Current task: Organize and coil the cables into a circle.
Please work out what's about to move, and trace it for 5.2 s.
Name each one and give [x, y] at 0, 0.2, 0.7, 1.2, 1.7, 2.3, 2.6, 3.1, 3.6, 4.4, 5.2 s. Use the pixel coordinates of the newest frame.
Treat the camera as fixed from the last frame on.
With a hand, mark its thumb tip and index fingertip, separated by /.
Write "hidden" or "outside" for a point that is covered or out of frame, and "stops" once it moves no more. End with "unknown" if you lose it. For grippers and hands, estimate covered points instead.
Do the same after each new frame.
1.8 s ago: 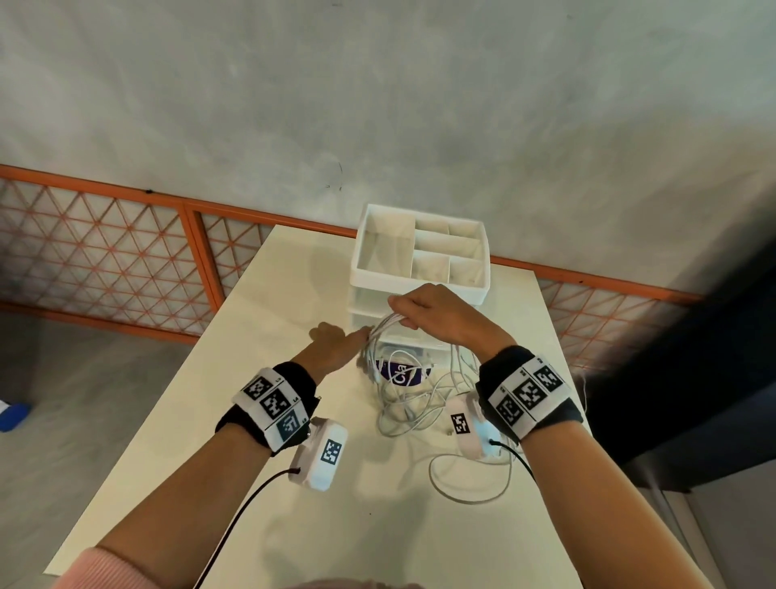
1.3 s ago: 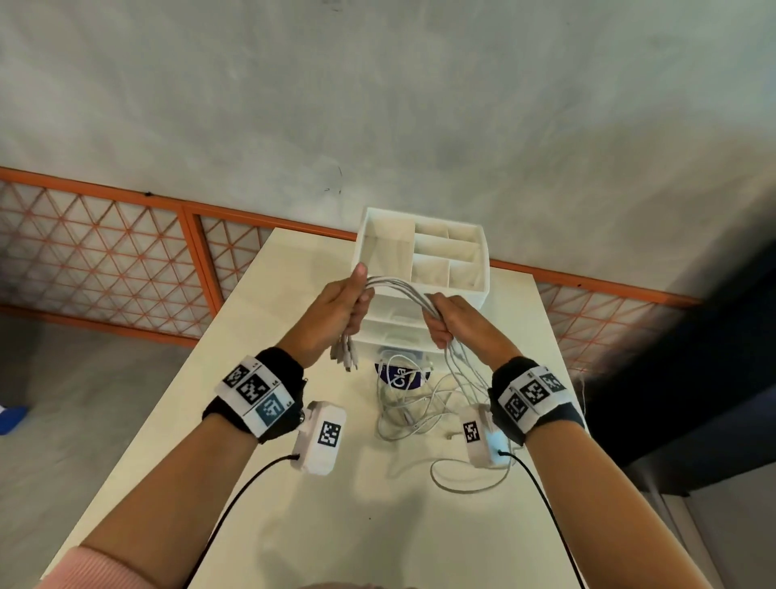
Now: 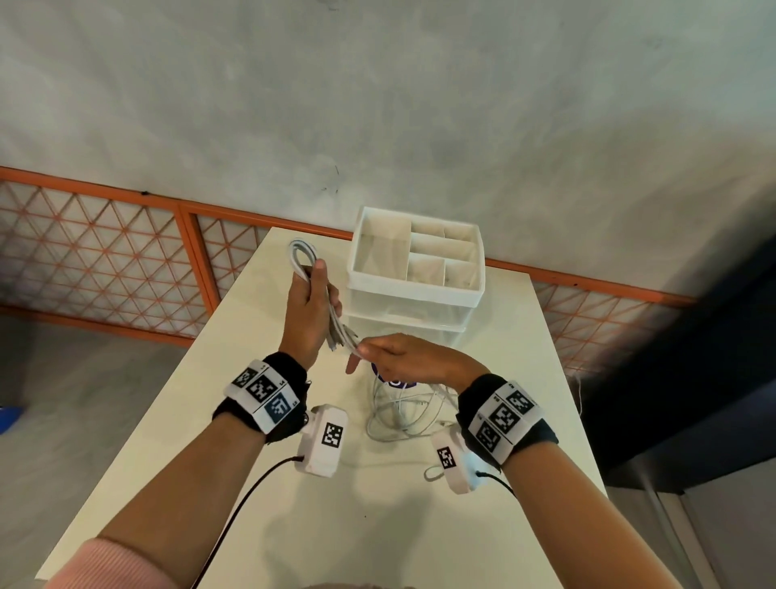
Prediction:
bundle of white cables: [358, 346] [357, 345] [382, 345] [381, 343] [387, 340] [400, 348] [406, 348] [384, 316] [388, 328] [369, 321] [353, 321]
left hand: [319, 259]/[327, 286] [304, 252]/[308, 281] [379, 281]/[378, 306] [389, 287]/[401, 322] [394, 290]/[394, 326] [409, 297]/[410, 345] [422, 328]/[396, 363] [387, 286]/[373, 323] [403, 303]/[412, 313] [376, 286]/[374, 315] [352, 277]/[351, 296]
right hand: [357, 344]/[350, 373] [392, 345]/[386, 376] [381, 309]/[393, 300] [380, 322]/[384, 315] [393, 306]/[406, 311] [392, 282]/[412, 263] [389, 279]/[413, 279] [415, 267]/[407, 303] [398, 266]/[384, 294] [389, 302]/[381, 318] [357, 319]/[341, 290]

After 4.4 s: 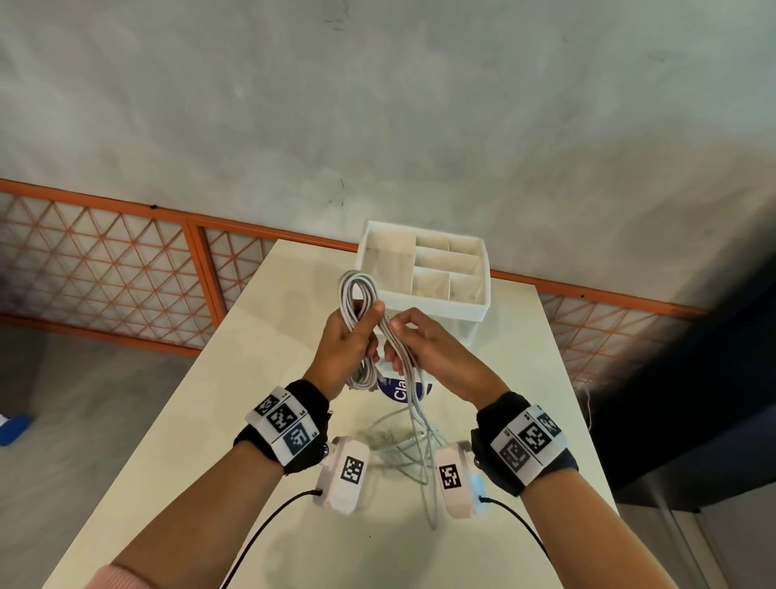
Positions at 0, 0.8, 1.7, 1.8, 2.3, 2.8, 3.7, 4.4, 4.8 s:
bundle of white cables: [373, 338] [357, 337] [355, 333] [347, 329] [367, 322] [370, 315] [385, 335] [385, 347] [386, 357]
left hand: [381, 302]/[378, 332] [356, 292]/[356, 311] [338, 285]/[335, 302] [326, 284]/[321, 299] [376, 285]/[370, 301] [386, 278]/[379, 295] [413, 319]/[412, 340] [426, 347]/[410, 351] [437, 368]/[406, 377]
right hand: [394, 318]/[386, 334] [362, 336]/[345, 305] [391, 378]/[363, 345] [402, 381]/[374, 352] [403, 333]/[400, 323] [410, 337]/[417, 320] [412, 344]/[432, 312] [412, 329]/[422, 333] [399, 339]/[411, 340]

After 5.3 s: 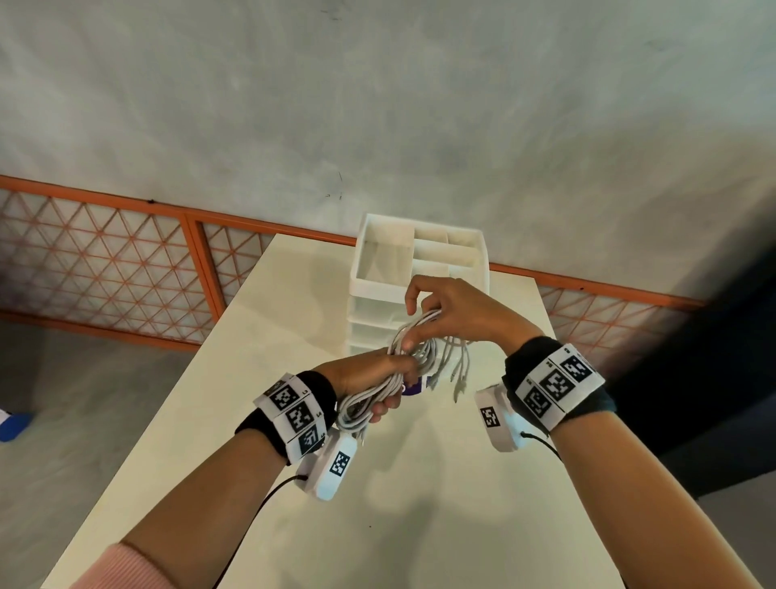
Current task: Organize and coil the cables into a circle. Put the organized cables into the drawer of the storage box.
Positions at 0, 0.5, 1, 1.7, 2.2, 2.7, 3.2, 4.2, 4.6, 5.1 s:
bundle of white cables: [390, 370] [385, 366] [384, 370] [388, 367] [386, 362] [374, 330] [365, 316] [375, 325] [388, 327] [382, 329]
left hand: [419, 376]/[406, 385] [403, 338]/[400, 371] [401, 323]/[403, 370] [419, 334]/[401, 379] [397, 335]/[395, 373] [378, 303]/[388, 324] [375, 286]/[385, 308] [377, 295]/[403, 302] [403, 312]/[403, 300] [393, 306]/[392, 275]
right hand: [400, 346]/[412, 313] [417, 342]/[412, 322] [402, 353]/[400, 345] [398, 334]/[412, 318] [402, 336]/[400, 325] [401, 295]/[399, 296] [382, 310]/[376, 324] [351, 340]/[360, 316] [375, 366]/[372, 350] [372, 362]/[386, 367]

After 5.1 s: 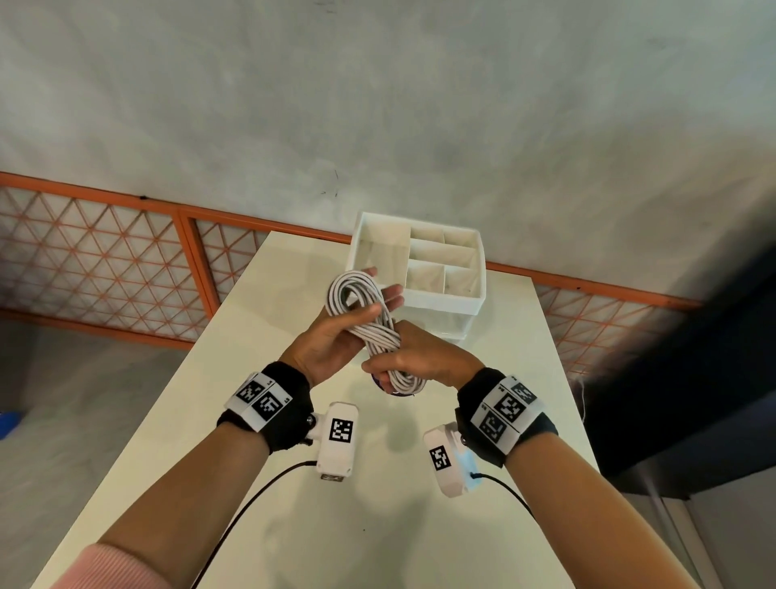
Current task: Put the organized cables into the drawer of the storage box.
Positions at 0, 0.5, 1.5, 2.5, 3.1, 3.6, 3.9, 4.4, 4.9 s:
bundle of white cables: [376, 332] [375, 345] [389, 374] [473, 398] [394, 350] [415, 355] [416, 356] [415, 356] [430, 349]
clear plastic drawer: [410, 336] [410, 336] [410, 336] [414, 339] [396, 360] [396, 349] [393, 351] [391, 353] [401, 341]
left hand: [387, 309]/[387, 276] [356, 281]/[367, 284] [369, 289]/[362, 327] [396, 340]/[409, 355] [388, 369]/[401, 381] [388, 369]/[405, 383] [389, 367]/[405, 384] [388, 368]/[404, 383] [394, 350]/[406, 361]
right hand: [366, 365]/[380, 371] [365, 380]/[369, 376] [373, 403]/[370, 391] [458, 394]/[463, 417] [380, 359]/[400, 366] [393, 340]/[403, 367] [398, 339]/[410, 343] [402, 340]/[419, 362] [481, 451]/[480, 448]

